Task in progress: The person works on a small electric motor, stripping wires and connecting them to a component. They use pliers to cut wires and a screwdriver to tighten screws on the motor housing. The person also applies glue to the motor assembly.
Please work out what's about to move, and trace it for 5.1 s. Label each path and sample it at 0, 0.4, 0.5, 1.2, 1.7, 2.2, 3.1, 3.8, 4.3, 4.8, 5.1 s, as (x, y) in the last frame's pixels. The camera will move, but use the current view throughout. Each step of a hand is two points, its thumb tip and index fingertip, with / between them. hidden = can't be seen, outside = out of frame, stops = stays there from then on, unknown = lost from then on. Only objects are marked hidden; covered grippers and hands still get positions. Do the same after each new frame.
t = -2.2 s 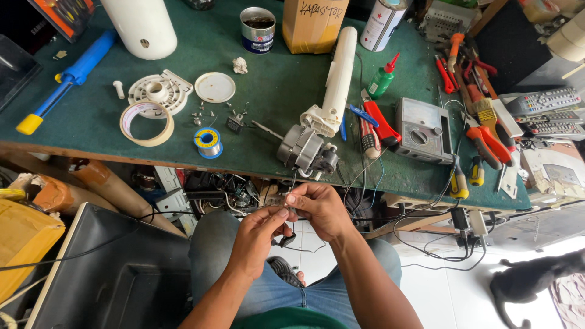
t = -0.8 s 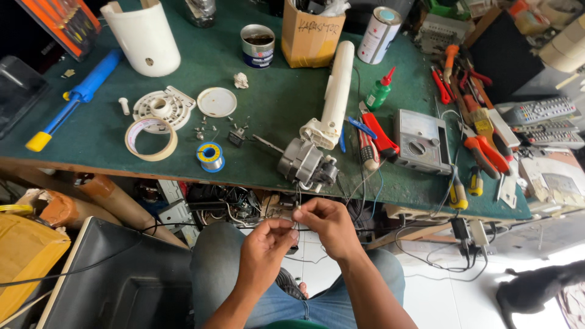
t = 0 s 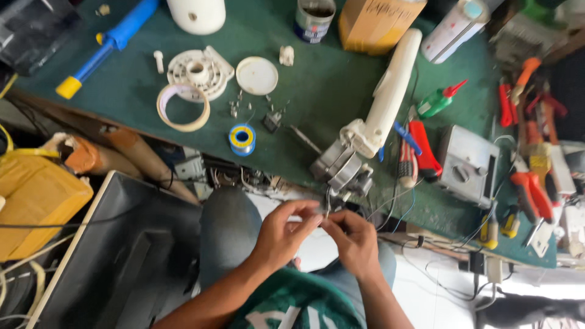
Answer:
grey fan motor with white neck: (342, 166) (342, 166) (342, 166) (342, 166) (342, 166) (342, 166) (358, 172) (361, 178) stops
black capacitor wired to the motor: (322, 216) (330, 229) (318, 239) (340, 247) (368, 238) (399, 204) (386, 202) (411, 180) (394, 186) (382, 190) (399, 196)
blue and yellow solder spool: (242, 140) (242, 140) (242, 140) (242, 140) (245, 137) (121, 76) (147, 91) stops
cardboard box of capacitors: (377, 23) (377, 23) (377, 23) (377, 23) (377, 23) (377, 23) (377, 23) (377, 23) (384, 11) outside outside
left hand: (320, 225)/(318, 214) (329, 217)/(328, 213) (331, 221)/(330, 216) (325, 212)/(322, 209) (260, 141)/(247, 125) (132, 76)/(113, 94) (330, 188)/(357, 139) (377, 87)/(378, 73) (382, 2)/outside outside outside
right hand: (324, 225)/(326, 230) (327, 237)/(334, 227) (323, 247)/(341, 229) (350, 251)/(347, 245) (369, 244)/(377, 233) (402, 210)/(405, 197) (379, 213)/(393, 193) (404, 184)/(419, 171) unknown

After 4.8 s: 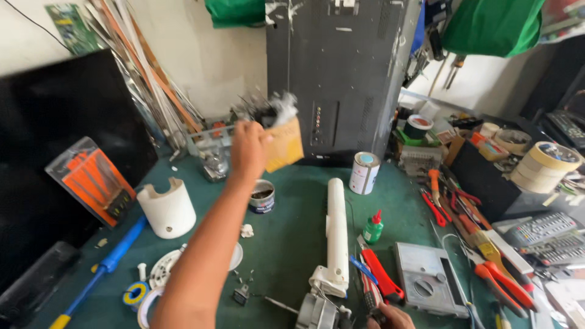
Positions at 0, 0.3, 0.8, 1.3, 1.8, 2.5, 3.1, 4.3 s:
black capacitor wired to the motor: (377, 316) (382, 319) (381, 318) (378, 318) (380, 322) (383, 324) (381, 319) (356, 320)
cardboard box of capacitors: (276, 142) (246, 153) (252, 168) (240, 168) (199, 189) (199, 194) stops
small open blue tin: (261, 196) (261, 196) (261, 196) (261, 196) (261, 196) (263, 199) hidden (249, 182)
left hand: (269, 138)/(260, 134) (245, 148)/(235, 143) (240, 173)/(243, 160) (240, 173)/(243, 168) (212, 182)/(213, 174) (261, 210)/(264, 166) (274, 187)/(266, 161) (281, 310)/(291, 298)
right hand: (370, 317)/(381, 305) (376, 322)/(385, 308) (376, 322)/(385, 309) (374, 322)/(382, 309) (374, 326)/(382, 313) (375, 325)/(385, 311) (375, 320)/(382, 309) outside/(359, 313)

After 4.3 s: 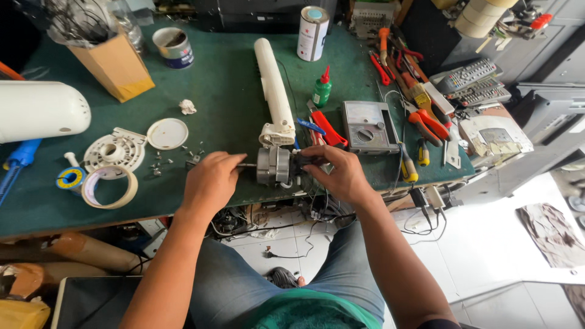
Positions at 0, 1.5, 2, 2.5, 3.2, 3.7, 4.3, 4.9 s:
black capacitor wired to the motor: (303, 160) (286, 190) (259, 204) (270, 187) (290, 195) (294, 199) stops
orange-handled pliers: (425, 123) (425, 123) (425, 113) (463, 103) (337, 235) stops
left hand: (234, 169)/(243, 158) (279, 198)/(282, 189) (258, 206)/(258, 198) (263, 192)/(267, 176) (286, 201)/(286, 182) (291, 206)/(289, 188) stops
right hand: (305, 166)/(305, 153) (296, 195)/(298, 194) (419, 119)/(419, 120) (473, 110)/(470, 110) (328, 244)/(332, 248) (326, 239)/(339, 242) stops

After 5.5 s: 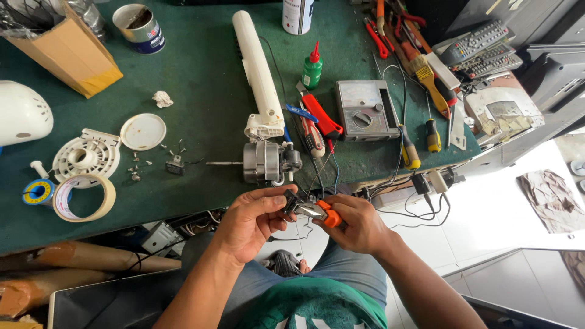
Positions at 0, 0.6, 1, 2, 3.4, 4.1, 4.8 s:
black capacitor wired to the motor: (290, 202) (290, 149) (290, 154) hidden hidden hidden hidden
orange-handled pliers: (327, 215) (430, 153) (448, 123) (437, 114) stops
long screwdriver with black and yellow handle: (409, 149) (409, 149) (409, 149) (409, 149) (438, 196) (342, 239) (317, 254)
black capacitor with short leads: (175, 165) (175, 165) (175, 165) (175, 165) (157, 115) (159, 120) (159, 120)
left hand: (284, 200)/(292, 187) (286, 158)/(289, 138) (285, 155)/(285, 151) (268, 157)/(276, 143) (161, 116)/(143, 98) (130, 150)/(129, 163) (173, 202)/(178, 201)
right hand: (317, 221)/(332, 222) (412, 161)/(417, 168) (434, 134)/(447, 140) (417, 144)/(419, 139) (439, 190)/(424, 193) (341, 257)/(338, 231) (314, 257)/(310, 253)

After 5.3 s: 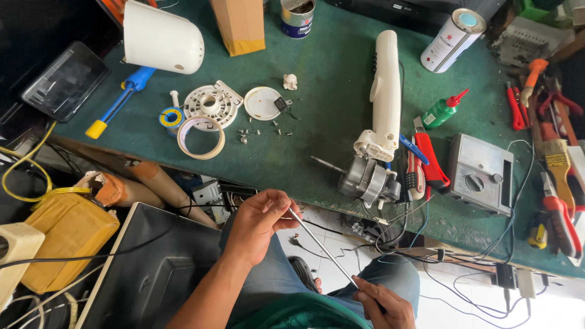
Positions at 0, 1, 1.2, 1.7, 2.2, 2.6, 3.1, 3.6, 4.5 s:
grey fan motor with white neck: (367, 179) (367, 179) (366, 180) (374, 182) (378, 185) (371, 187) stops
long screwdriver with black and yellow handle: (362, 292) (400, 327) outside outside outside outside outside outside outside
small metal screw: (289, 207) (390, 175) (416, 180) (442, 195) (441, 211) (402, 192) (391, 194) stops
left hand: (288, 201)/(289, 206) (334, 174)/(334, 150) (330, 169)/(331, 161) (408, 199)/(415, 195) (427, 180)/(431, 179) (398, 176)/(405, 168) (394, 180)/(405, 173) stops
right hand: (360, 295)/(354, 277) (405, 316)/(398, 288) (417, 322)/(412, 292) outside/(423, 310) outside/(414, 321) outside/(396, 313) outside/(381, 302) (391, 328)/(380, 301) (378, 315)/(366, 320)

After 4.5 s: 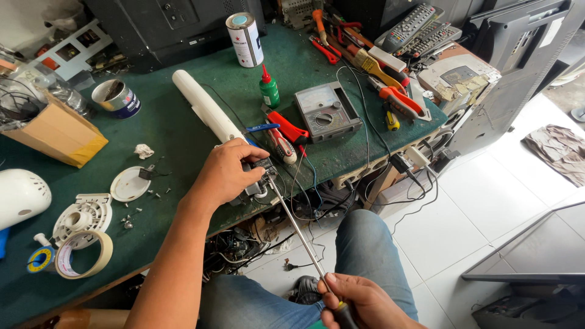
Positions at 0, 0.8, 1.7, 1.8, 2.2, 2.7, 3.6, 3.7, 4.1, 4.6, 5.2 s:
grey fan motor with white neck: (245, 182) (247, 183) (228, 185) (228, 185) (244, 183) (249, 177) stops
long screwdriver with black and yellow handle: (336, 305) (346, 299) (349, 299) (350, 299) (351, 299) (345, 300) (345, 309) (348, 304) (345, 302) (343, 305) (344, 309)
left hand: (261, 170)/(267, 157) (262, 171)/(268, 157) (297, 226)/(311, 231) (280, 211)/(303, 202) (264, 154)/(275, 153) (266, 179)/(274, 156) (264, 183)/(269, 158) stops

